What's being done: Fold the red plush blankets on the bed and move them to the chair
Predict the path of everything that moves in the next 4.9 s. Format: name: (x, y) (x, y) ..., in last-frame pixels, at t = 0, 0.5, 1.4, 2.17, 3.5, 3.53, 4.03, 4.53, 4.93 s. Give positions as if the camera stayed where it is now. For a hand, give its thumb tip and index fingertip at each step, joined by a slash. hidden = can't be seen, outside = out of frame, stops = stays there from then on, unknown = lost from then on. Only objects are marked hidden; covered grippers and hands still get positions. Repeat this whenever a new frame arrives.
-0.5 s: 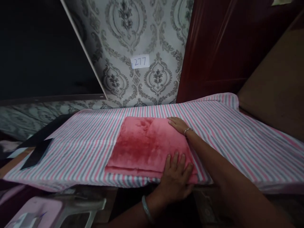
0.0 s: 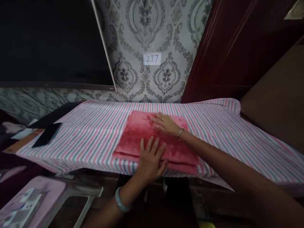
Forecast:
left hand: (167, 161)/(168, 147) (165, 168)/(164, 151) (148, 163)/(147, 147) (148, 162)/(146, 146) (145, 115)/(142, 113) (145, 115)/(142, 113) (143, 116)/(142, 110) (130, 158)/(133, 143) (122, 155)/(131, 142)
right hand: (156, 127)/(151, 119) (153, 119)/(153, 115) (130, 138)/(124, 133) (134, 117)/(134, 112) (171, 116)/(171, 119) (171, 116)/(171, 119) (173, 119)/(174, 116) (187, 172)/(187, 152) (192, 170)/(189, 151)

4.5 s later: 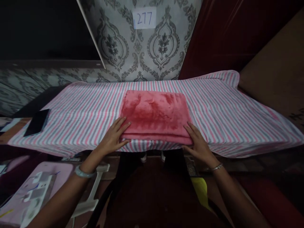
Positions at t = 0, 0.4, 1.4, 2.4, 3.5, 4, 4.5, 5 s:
left hand: (129, 137)/(130, 123) (120, 136)/(128, 122) (122, 74)/(120, 76) (141, 94)/(138, 91) (141, 93)/(138, 91) (142, 93)/(139, 92) (141, 99)/(142, 94) (122, 118)/(123, 117)
right hand: (183, 143)/(184, 125) (188, 140)/(185, 125) (185, 83)/(183, 84) (160, 93)/(160, 94) (168, 91)/(166, 94) (193, 104)/(189, 105) (194, 119)/(192, 124) (193, 121)/(193, 124)

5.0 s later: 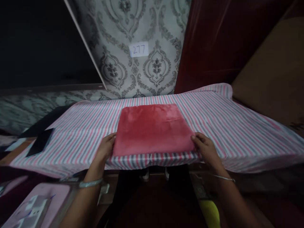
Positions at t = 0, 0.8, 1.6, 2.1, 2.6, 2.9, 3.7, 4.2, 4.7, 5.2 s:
left hand: (120, 136)/(122, 135) (121, 144)/(124, 132) (121, 140)/(122, 134) (120, 143)/(120, 139) (123, 153)/(125, 147) (114, 147)/(115, 144) (141, 114)/(138, 108) (142, 111)/(139, 109) (135, 109)/(134, 108) (136, 107)/(133, 105)
right hand: (190, 137)/(190, 139) (184, 144)/(186, 145) (191, 138)/(191, 142) (191, 138)/(193, 143) (187, 147)/(194, 152) (195, 141)/(198, 145) (154, 105)/(156, 101) (157, 108)/(157, 110) (162, 103)/(159, 107) (167, 99)/(164, 100)

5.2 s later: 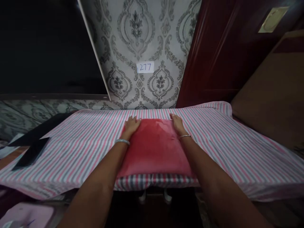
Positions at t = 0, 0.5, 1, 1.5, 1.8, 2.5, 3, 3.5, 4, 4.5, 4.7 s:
left hand: (140, 119)/(137, 116) (160, 149)/(158, 136) (162, 192)/(171, 174) (177, 145)/(176, 133) (183, 177)/(189, 161) (151, 153)/(147, 139) (151, 175)/(151, 158) (141, 160)/(139, 146) (141, 168)/(140, 153) (148, 136)/(153, 130) (158, 130)/(160, 125)
right hand: (172, 114)/(168, 114) (151, 127)/(147, 124) (150, 126)/(148, 122) (175, 116)/(167, 116) (176, 116)/(167, 118) (143, 125)/(139, 121) (139, 130)/(136, 125) (131, 127)/(128, 123) (127, 133)/(125, 128) (143, 148)/(138, 139) (143, 152)/(139, 142)

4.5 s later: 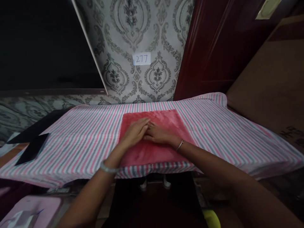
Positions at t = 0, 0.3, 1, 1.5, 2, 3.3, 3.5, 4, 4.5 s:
left hand: (146, 127)/(151, 121) (156, 122)/(158, 117) (159, 119)/(161, 114) (176, 123)/(179, 117) (176, 122)/(179, 117) (152, 117)/(151, 113) (151, 117)/(150, 112) (139, 117)/(137, 115) (141, 119)/(138, 115)
right hand: (142, 139)/(137, 131) (143, 142)/(138, 134) (162, 147)/(153, 139) (165, 143)/(159, 133) (171, 170)/(164, 150) (165, 118)/(165, 114) (165, 118)/(165, 114) (154, 115)/(155, 110) (158, 116)/(160, 114)

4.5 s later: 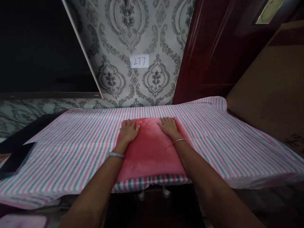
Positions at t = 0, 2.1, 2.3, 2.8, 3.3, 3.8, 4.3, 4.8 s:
folded red plush blanket: (151, 146) (159, 112) (154, 121) (149, 153) (149, 153) (149, 153) (149, 153) (149, 156)
left hand: (139, 125)/(135, 121) (118, 103)/(117, 99) (114, 127)/(109, 116) (98, 170)/(110, 161) (148, 127)/(142, 121) (143, 127)/(137, 123) (125, 131)/(120, 125) (118, 146)/(111, 141)
right hand: (157, 122)/(159, 119) (185, 99)/(190, 95) (191, 123)/(195, 114) (203, 160)/(195, 150) (153, 125)/(154, 121) (159, 125)/(160, 123) (170, 125)/(173, 121) (182, 148)/(182, 140)

